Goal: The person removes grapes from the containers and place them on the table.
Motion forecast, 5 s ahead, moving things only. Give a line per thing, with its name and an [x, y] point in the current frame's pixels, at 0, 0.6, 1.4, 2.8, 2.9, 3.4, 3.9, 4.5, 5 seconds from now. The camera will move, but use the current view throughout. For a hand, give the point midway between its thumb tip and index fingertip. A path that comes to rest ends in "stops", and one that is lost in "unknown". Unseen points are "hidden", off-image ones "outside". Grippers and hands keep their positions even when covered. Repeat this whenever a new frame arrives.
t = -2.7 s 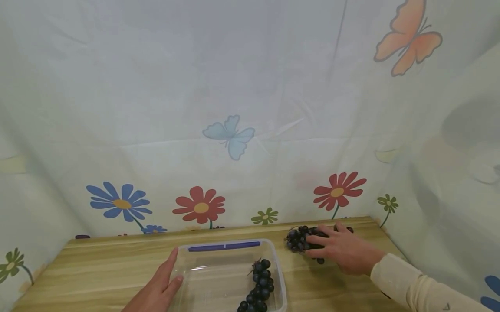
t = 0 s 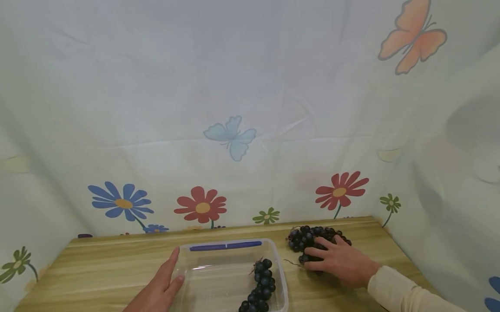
right hand: [312, 267] [312, 266] [303, 267] [290, 259] [288, 259] [276, 259] [263, 265] [247, 274] [241, 284]

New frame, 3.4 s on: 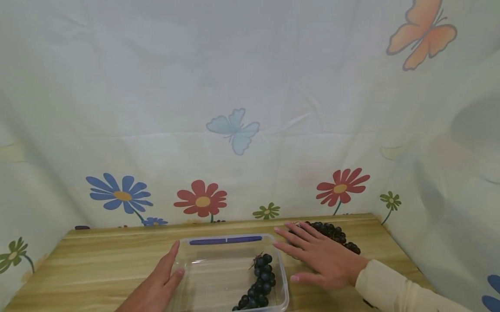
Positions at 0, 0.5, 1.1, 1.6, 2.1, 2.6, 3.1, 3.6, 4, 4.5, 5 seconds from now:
curved dark grape bunch: [262, 283] [262, 283] [262, 283] [262, 283] [262, 283] [258, 289] [258, 290] [259, 293] [258, 292] [259, 293] [260, 288]
right hand: [277, 255] [264, 260] [248, 269] [241, 279] [242, 287] [252, 295] [257, 298] [256, 301] [256, 301] [255, 303] [256, 296]

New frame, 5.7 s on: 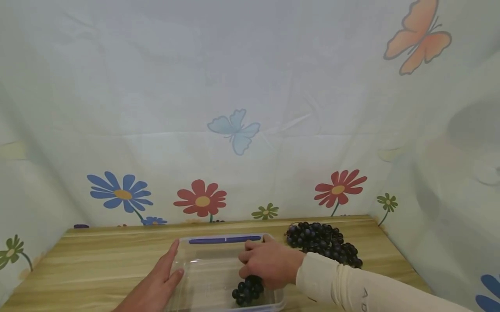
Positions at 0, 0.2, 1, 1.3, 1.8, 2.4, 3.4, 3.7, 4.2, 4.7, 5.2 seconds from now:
curved dark grape bunch: [257, 277] [256, 276] [256, 270] [257, 268] [259, 262] [267, 252] [284, 244] [290, 242] [301, 240] [312, 241] [318, 244]
right hand: [248, 279] [248, 279] [247, 273] [247, 271] [249, 264] [256, 254] [274, 243] [280, 241] [290, 239] [301, 242] [308, 244]

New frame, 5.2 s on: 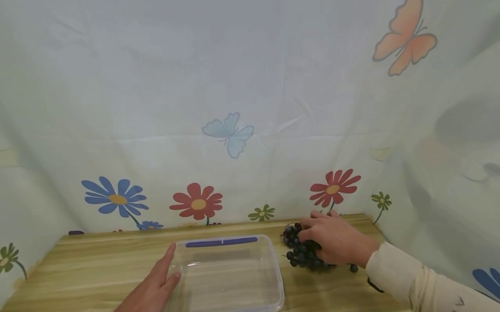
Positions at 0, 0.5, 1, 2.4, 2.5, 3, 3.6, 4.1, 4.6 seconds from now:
curved dark grape bunch: [313, 244] [320, 246] [324, 251] [329, 269] [329, 271] [330, 274] stops
right hand: [303, 244] [308, 247] [312, 255] [319, 274] [318, 276] [318, 277] [321, 278] stops

